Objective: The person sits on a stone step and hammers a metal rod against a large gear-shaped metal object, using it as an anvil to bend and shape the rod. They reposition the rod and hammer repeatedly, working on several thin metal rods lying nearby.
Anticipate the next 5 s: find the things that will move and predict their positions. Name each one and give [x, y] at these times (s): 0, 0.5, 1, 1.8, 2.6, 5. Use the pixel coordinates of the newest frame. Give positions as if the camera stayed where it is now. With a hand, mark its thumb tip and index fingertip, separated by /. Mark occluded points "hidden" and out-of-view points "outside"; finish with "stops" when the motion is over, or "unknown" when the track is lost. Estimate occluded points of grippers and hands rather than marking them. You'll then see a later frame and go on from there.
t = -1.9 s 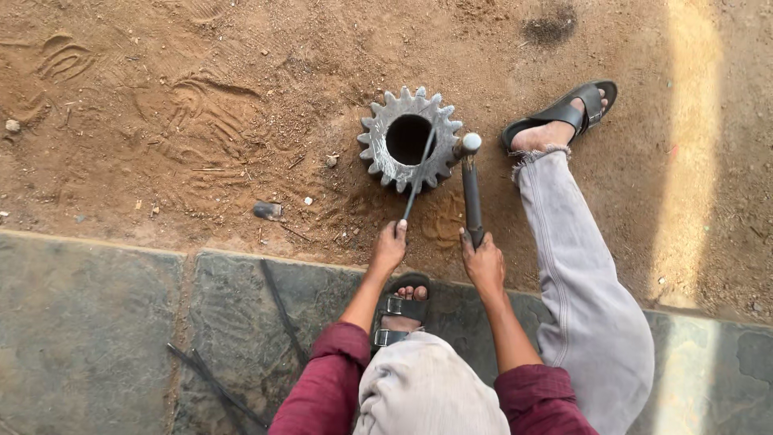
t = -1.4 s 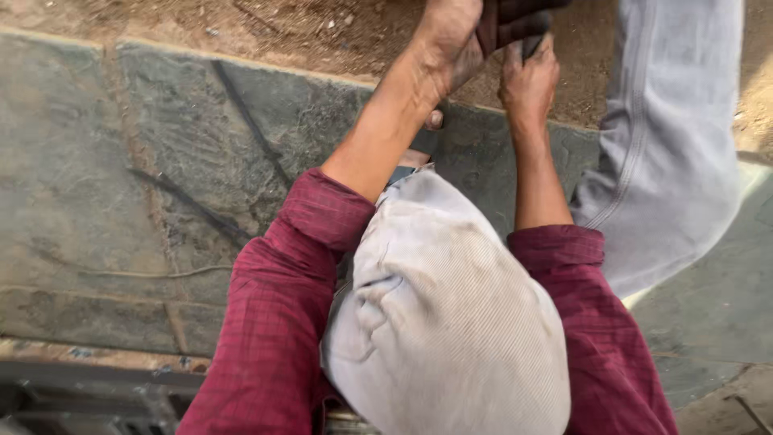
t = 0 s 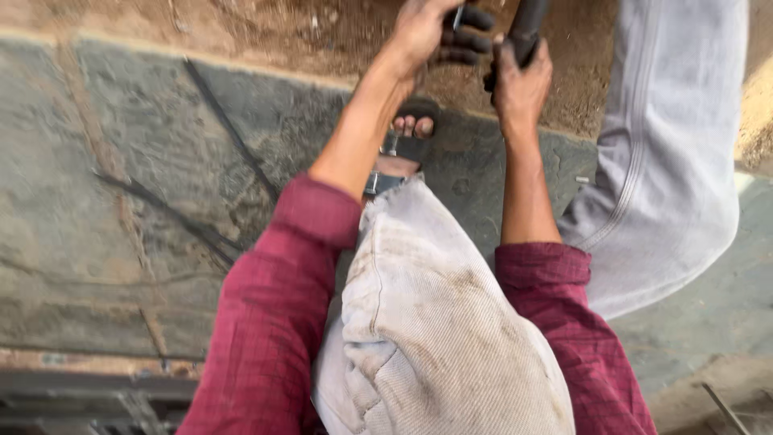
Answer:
hammer with dark handle: [527, 22] [645, 25] [592, 39] [538, 29] hidden [551, 13]
thin metal rod: [459, 14] hidden hidden [407, 26] hidden hidden
right hand: [504, 41]/[517, 42] [589, 46]/[590, 22] [561, 37]/[559, 31] [516, 24]/[530, 28] [510, 48]/[510, 62] [530, 41]/[533, 32]

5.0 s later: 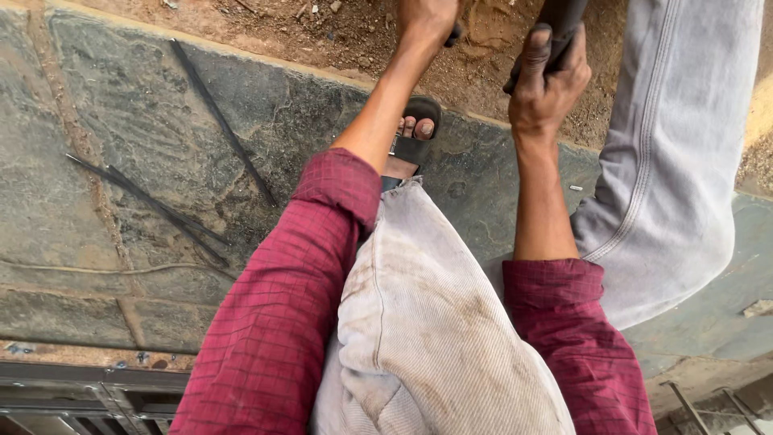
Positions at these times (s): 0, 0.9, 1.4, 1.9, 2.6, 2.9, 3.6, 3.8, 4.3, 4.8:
hammer with dark handle: [560, 17] [545, 4] hidden hidden [556, 1] [646, 31] [568, 15] outside outside outside
thin metal rod: hidden outside hidden hidden outside [477, 0] [439, 1] outside outside outside
left hand: outside [431, 17]/[443, 48] outside outside [489, 5]/[503, 35] outside [430, 15]/[428, 27] [428, 15]/[423, 34] outside outside
right hand: [538, 45]/[540, 35] [518, 30]/[521, 45] [510, 41]/[533, 28] [500, 48]/[531, 29] [528, 25]/[531, 47] [619, 61]/[610, 34] [549, 2]/[555, 1] [530, 14]/[540, 35] [510, 11]/[524, 40] [510, 6]/[522, 33]

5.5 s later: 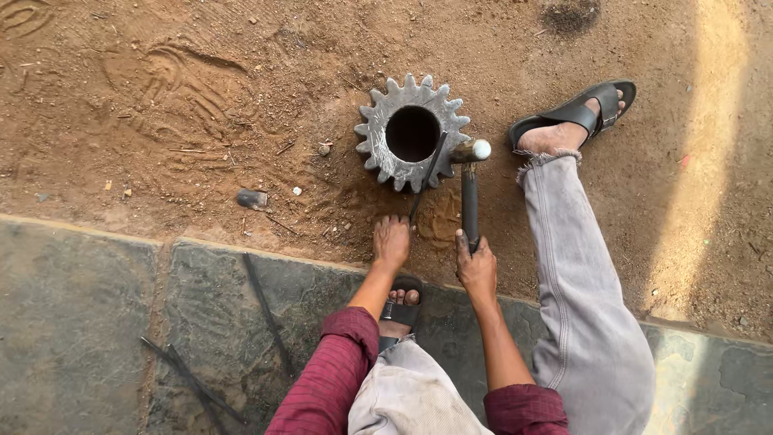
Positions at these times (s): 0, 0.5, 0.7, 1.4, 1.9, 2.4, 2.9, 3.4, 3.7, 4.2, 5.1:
hammer with dark handle: [470, 191] [469, 189] [469, 188] [480, 158] [473, 189] [476, 188] [467, 174] [476, 177] [479, 159] [476, 163] [474, 189]
thin metal rod: [429, 176] [434, 178] [444, 175] [462, 148] [452, 165] [430, 168] [428, 177] [451, 168] [465, 157] [464, 156] [431, 175]
left hand: [408, 224]/[404, 220] [431, 217]/[434, 227] [440, 213]/[451, 218] [459, 173]/[479, 173] [449, 194]/[464, 205] [407, 226]/[408, 234] [403, 234]/[403, 240] [441, 201]/[470, 206] [461, 179]/[486, 192] [463, 182]/[488, 193] [411, 227]/[413, 234]
right hand: [459, 233]/[467, 250] [460, 229]/[468, 244] [463, 233]/[469, 241] [461, 237]/[468, 247] [457, 237]/[467, 247] [470, 233]/[469, 251] [459, 220]/[471, 235] [464, 236]/[472, 237] [459, 238]/[474, 233] [458, 239]/[473, 233] [466, 234]/[465, 249]

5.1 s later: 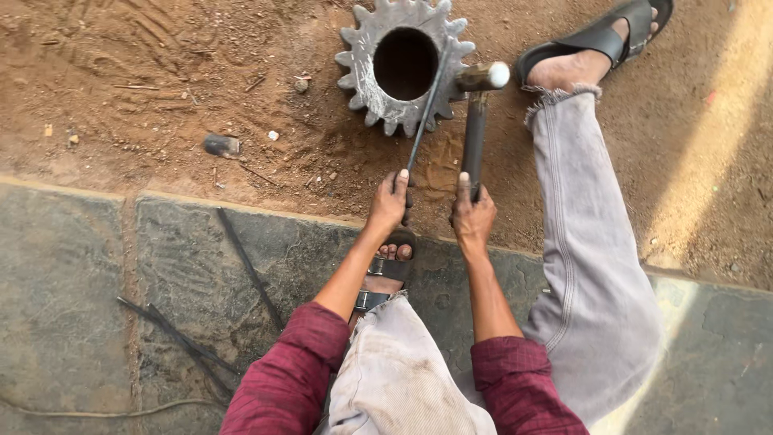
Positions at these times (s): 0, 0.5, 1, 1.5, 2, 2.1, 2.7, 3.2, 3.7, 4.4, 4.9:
hammer with dark handle: [475, 127] [479, 113] [469, 101] [479, 98] [476, 107] [475, 109] [478, 109] [480, 109] [481, 125] [484, 117] [467, 129]
thin metal rod: [426, 111] [423, 112] [420, 113] [464, 101] [474, 93] [474, 95] [477, 98] [477, 103] [447, 94] [435, 100] [428, 125]
left hand: [404, 171]/[406, 178] [392, 180]/[389, 181] [388, 181]/[387, 182] [455, 139]/[486, 138] [475, 134]/[507, 138] [474, 136]/[507, 141] [477, 137]/[506, 148] [473, 136]/[500, 148] [425, 152]/[426, 167] [403, 171]/[405, 180] [412, 183]/[423, 195]
right hand: [465, 178]/[462, 194] [466, 166]/[478, 177] [462, 156]/[476, 176] [461, 179]/[468, 183] [455, 185]/[468, 182] [452, 187]/[467, 174] [453, 189]/[468, 182] [451, 191]/[468, 179] [476, 181]/[472, 195] [471, 180]/[478, 193] [458, 181]/[464, 198]

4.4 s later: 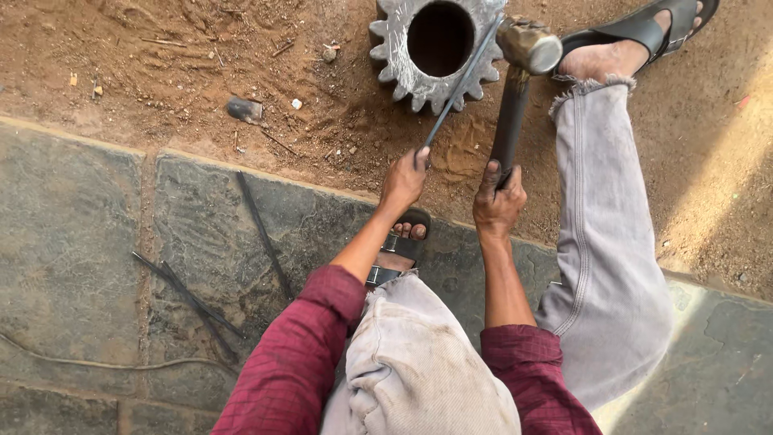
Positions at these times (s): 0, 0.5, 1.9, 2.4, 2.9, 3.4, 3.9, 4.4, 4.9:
hammer with dark handle: [512, 103] [492, 115] [493, 119] [557, 101] [559, 98] [506, 100] [484, 122] [483, 124] [487, 83]
thin metal rod: [463, 82] [454, 106] [469, 94] [473, 64] [468, 81] [449, 100] [433, 97] [451, 83] [498, 57]
left hand: [423, 153]/[423, 162] [432, 165]/[442, 177] [451, 151]/[462, 165] [445, 128]/[443, 139] [428, 153]/[427, 164] [408, 172]/[408, 176] [403, 170]/[400, 176] [419, 149]/[432, 165] [501, 95]/[521, 110]
right hand: [492, 166]/[497, 180] [477, 167]/[481, 185] [477, 171]/[471, 182] [513, 183]/[505, 176] [516, 174]/[503, 177] [492, 166]/[492, 179] [473, 171]/[479, 188] [471, 173]/[474, 189] [467, 184]/[478, 187]

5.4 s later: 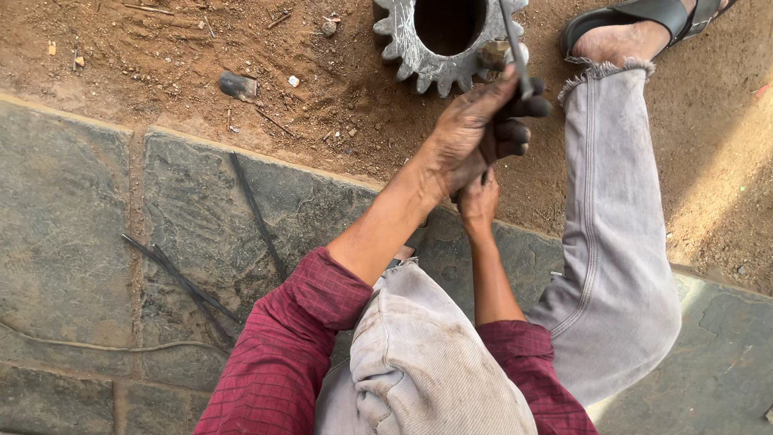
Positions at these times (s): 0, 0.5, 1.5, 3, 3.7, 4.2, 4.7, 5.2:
hammer with dark handle: [493, 63] [505, 105] [505, 103] [504, 63] [499, 110] [509, 86] [493, 103] [488, 111]
thin metal rod: [513, 41] [477, 66] [458, 62] [532, 61] [468, 77] [442, 91] [395, 124] outside
left hand: [503, 78]/[529, 93] [432, 125]/[430, 143] [419, 128]/[424, 146] [524, 77]/[542, 100] [434, 154]/[435, 163] [406, 150]/[402, 161] [351, 173]/[349, 169] [472, 64]/[470, 55]
right hand: [473, 163]/[472, 167] [495, 159]/[479, 174] [496, 153]/[495, 172] [475, 172]/[480, 166] [489, 160]/[473, 174] [487, 143]/[494, 158] [477, 148]/[485, 168] [471, 155]/[475, 173]

